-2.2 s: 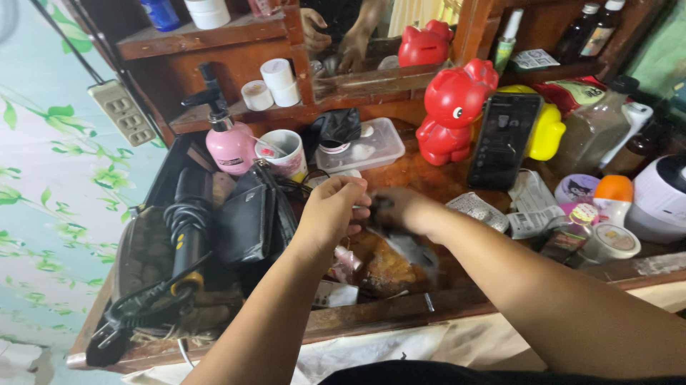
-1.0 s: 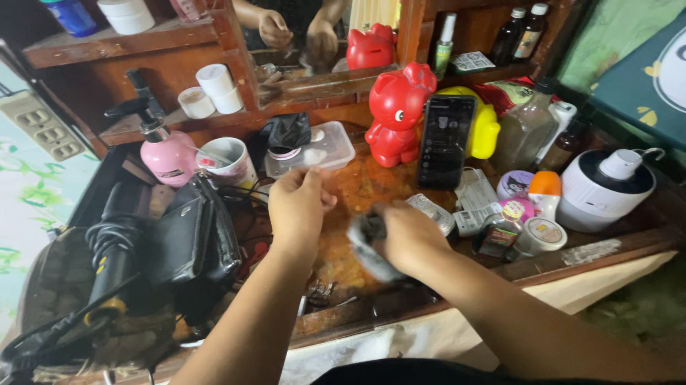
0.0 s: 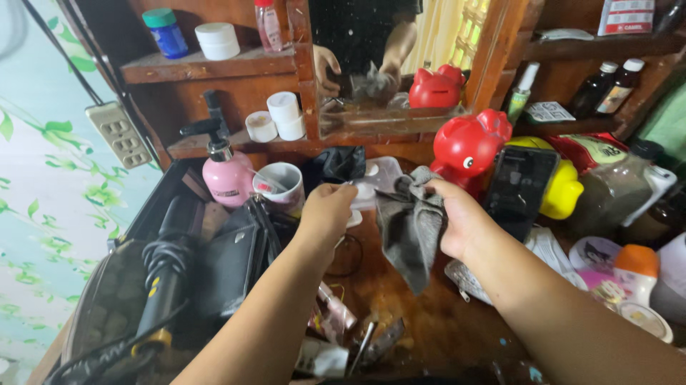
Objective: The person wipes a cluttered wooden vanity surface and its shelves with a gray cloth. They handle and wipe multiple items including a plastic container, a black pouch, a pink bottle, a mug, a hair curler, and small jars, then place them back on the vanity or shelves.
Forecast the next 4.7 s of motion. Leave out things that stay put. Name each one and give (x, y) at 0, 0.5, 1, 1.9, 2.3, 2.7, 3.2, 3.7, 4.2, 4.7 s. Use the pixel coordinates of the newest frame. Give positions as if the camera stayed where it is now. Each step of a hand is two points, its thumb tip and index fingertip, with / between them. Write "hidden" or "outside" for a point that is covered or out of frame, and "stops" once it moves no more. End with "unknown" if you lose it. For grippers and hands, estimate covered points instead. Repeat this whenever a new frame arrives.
gray cloth: (411, 225) (389, 219) (406, 200) (419, 223) (400, 137) (309, 178) (259, 249) (366, 166) (264, 236) (366, 165)
clear plastic container: (372, 182) (372, 181) (376, 167) (342, 180) (351, 192) (304, 221) (267, 169) (244, 160) (250, 153) (286, 188)
small white round lid: (371, 169) (371, 169) (374, 158) (356, 254) stops
small white-rimmed open jar: hidden hidden (349, 176) hidden hidden hidden hidden (319, 213) stops
left hand: (353, 187)/(356, 193) (349, 182)/(350, 189) (347, 177)/(349, 183) (297, 165)/(312, 165) (292, 171)/(306, 163) (260, 170)/(290, 171) (181, 163)/(210, 153) (153, 155)/(182, 144) (162, 158)/(190, 151) (220, 157)/(241, 153)
right hand: (424, 184)/(416, 180) (391, 191)/(390, 192) (406, 170)/(420, 161) (420, 173)/(416, 169) (398, 147)/(414, 126) (308, 187)/(307, 161) (270, 261)/(249, 242) (347, 128)/(349, 102) (255, 248)/(255, 221) (349, 132)/(355, 118)

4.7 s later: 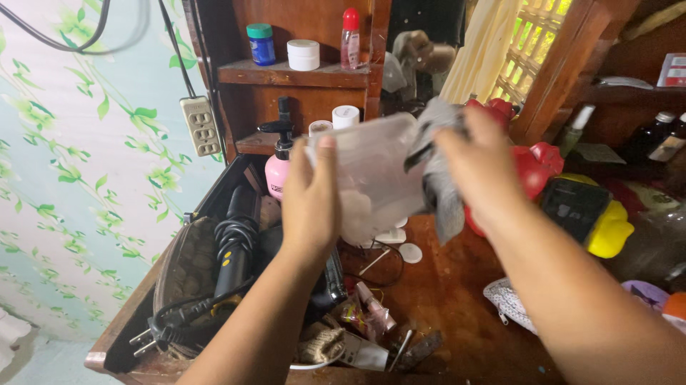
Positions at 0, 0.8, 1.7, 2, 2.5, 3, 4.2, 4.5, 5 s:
gray cloth: (439, 166) (440, 209) (398, 204) (416, 195) (436, 192) (417, 189) (413, 245) (454, 227) (464, 288)
clear plastic container: (370, 176) (335, 154) (366, 145) (363, 143) (369, 137) (355, 132) (368, 148) (364, 167) (350, 196)
left hand: (326, 140)/(331, 142) (282, 145)/(275, 137) (305, 142)/(302, 136) (303, 141)/(300, 135) (309, 139)/(307, 134) (296, 135)/(293, 127) (304, 143)/(300, 135) (302, 153)/(303, 143) (295, 168)/(301, 158)
right hand: (430, 134)/(434, 123) (446, 180)/(452, 181) (400, 199)/(396, 185) (406, 197)/(439, 169) (398, 200)/(420, 195) (430, 171)/(443, 164) (413, 244)/(399, 225) (460, 257)/(452, 244) (461, 259)/(438, 246)

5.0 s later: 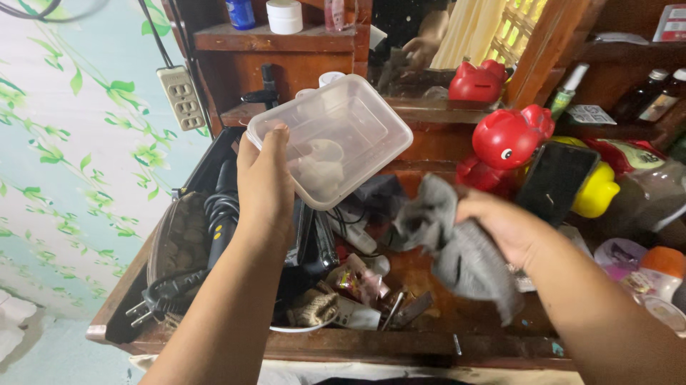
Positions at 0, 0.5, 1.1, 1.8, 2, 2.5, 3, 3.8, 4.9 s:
gray cloth: (456, 246) (423, 283) (434, 191) (425, 255) (425, 255) (425, 255) (425, 255) (425, 255) (307, 184)
clear plastic container: (332, 140) (370, 152) (365, 130) (425, 146) (434, 150) (424, 155) (428, 160) stops
small black fabric pouch: (377, 198) (377, 198) (377, 198) (377, 198) (377, 198) (422, 176) (424, 165) (388, 160) hidden
left hand: (279, 128)/(285, 119) (322, 137)/(316, 124) (337, 131)/(303, 122) (385, 134)/(369, 136) (389, 135)/(359, 135) (428, 196)/(403, 186) (414, 155)/(402, 171) (333, 144)/(338, 142) (301, 150)/(326, 145)
right hand: (453, 218)/(429, 207) (423, 280)/(414, 261) (420, 203)/(426, 188) (440, 167)/(427, 172) (453, 166)/(446, 172) (429, 169)/(420, 178) (427, 169)/(422, 179) (433, 154)/(411, 159) (287, 155)/(276, 129)

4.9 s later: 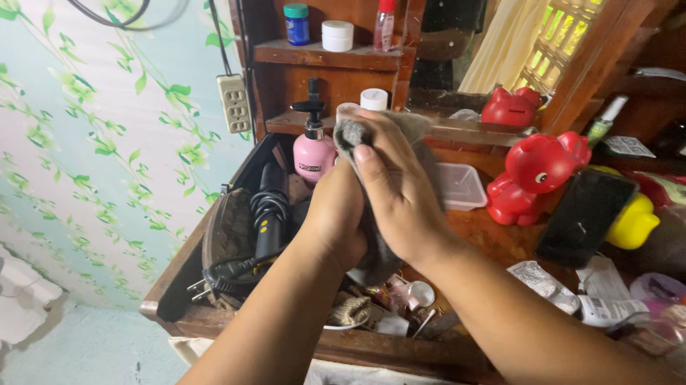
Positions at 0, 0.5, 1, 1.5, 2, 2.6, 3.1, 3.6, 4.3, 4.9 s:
gray cloth: (391, 171) (466, 173) (396, 231) (466, 198) (441, 210) (468, 253) (510, 251) (487, 247) (495, 285) (451, 317)
small black fabric pouch: hidden (355, 152) (344, 162) (284, 128) (392, 152) (420, 140) (448, 164) (450, 172) stops
left hand: (360, 149)/(382, 147) (306, 119)/(338, 118) (353, 133)/(357, 130) (215, 90)/(221, 99) (339, 125)/(336, 89) (363, 128)/(374, 119) (401, 153)/(411, 151) (414, 138)/(403, 148) (372, 168)/(376, 163) (329, 186)/(324, 174)
right hand: (363, 148)/(352, 126) (517, 124)/(486, 125) (372, 175)/(361, 167) (464, 138)/(452, 145) (421, 182)/(414, 160) (447, 205)/(436, 209) (509, 198)/(492, 214) (492, 214)/(510, 187) (482, 247)/(472, 234) (404, 267)/(409, 263)

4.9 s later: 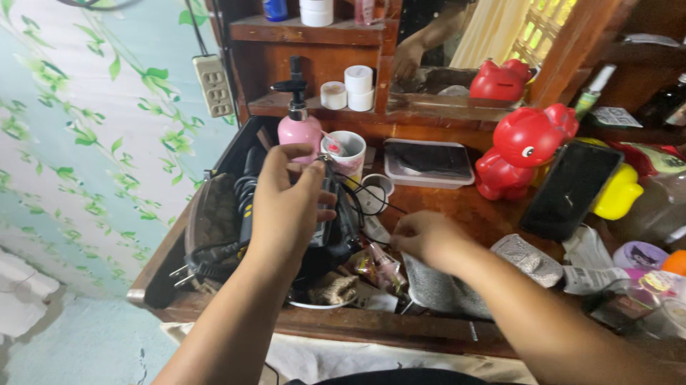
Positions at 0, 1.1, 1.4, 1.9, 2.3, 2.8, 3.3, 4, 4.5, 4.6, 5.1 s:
gray cloth: (442, 289) (461, 274) (453, 218) (486, 204) (471, 223) (486, 225) (469, 274) stops
small pink cosmetic tube: (386, 265) (402, 183) (411, 180) (428, 175) (419, 176) (418, 179) (423, 180) (430, 157) (396, 191) (394, 192) (401, 185)
left hand: (318, 164)/(313, 153) (408, 195)/(408, 217) (437, 214)/(425, 205) (446, 184)/(449, 201) (465, 178)/(462, 189) (458, 178)/(457, 201) (455, 182)/(453, 203) (450, 183)/(444, 185) (403, 213)/(378, 199) (402, 214)/(377, 203) (355, 193)/(329, 172)
right hand: (396, 244)/(401, 239) (447, 243)/(442, 229) (444, 178)/(434, 173) (508, 139)/(476, 162) (492, 155)/(451, 170) (481, 172)/(469, 175) (483, 184)/(457, 189) (492, 150)/(481, 120) (412, 166)/(398, 194) (413, 158)/(390, 196) (414, 149)/(401, 161)

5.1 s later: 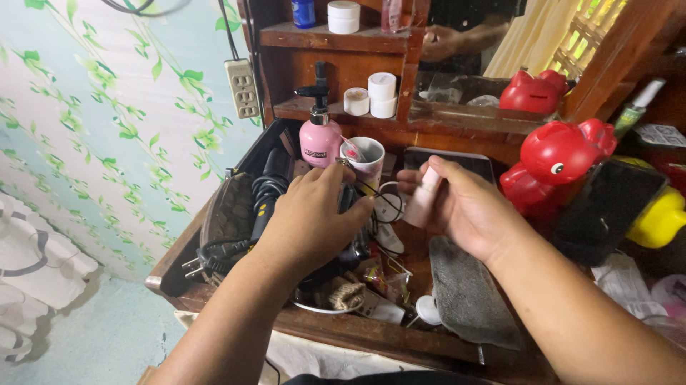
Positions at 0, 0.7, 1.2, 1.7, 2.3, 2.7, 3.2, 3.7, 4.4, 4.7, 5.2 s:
small pink cosmetic tube: (423, 196) (427, 178) (528, 210) (432, 190) (486, 207) (595, 248) (605, 273) (598, 232) hidden hidden hidden
black zippered pouch: (348, 219) (402, 222) (465, 233) (448, 260) (447, 260) (458, 256) (475, 272) (473, 274) (438, 277) (436, 275) (462, 274)
left hand: (371, 203)/(347, 180) (359, 210)/(342, 189) (410, 191)/(406, 170) (414, 230)/(400, 203) (409, 225)/(399, 213) (396, 216)/(389, 203) (441, 229)/(416, 237) (427, 277)/(423, 216) (418, 289)/(420, 218) (415, 286)/(412, 215) (424, 261)/(417, 220)
right hand: (436, 161)/(422, 172) (412, 195)/(413, 198) (506, 228)/(497, 220) (401, 208)/(418, 209) (452, 220)/(454, 222) (554, 235)/(554, 235) (558, 261)/(552, 261) (579, 212)/(563, 206) (409, 277)/(410, 248) (413, 272)/(406, 257) (515, 256)/(505, 238)

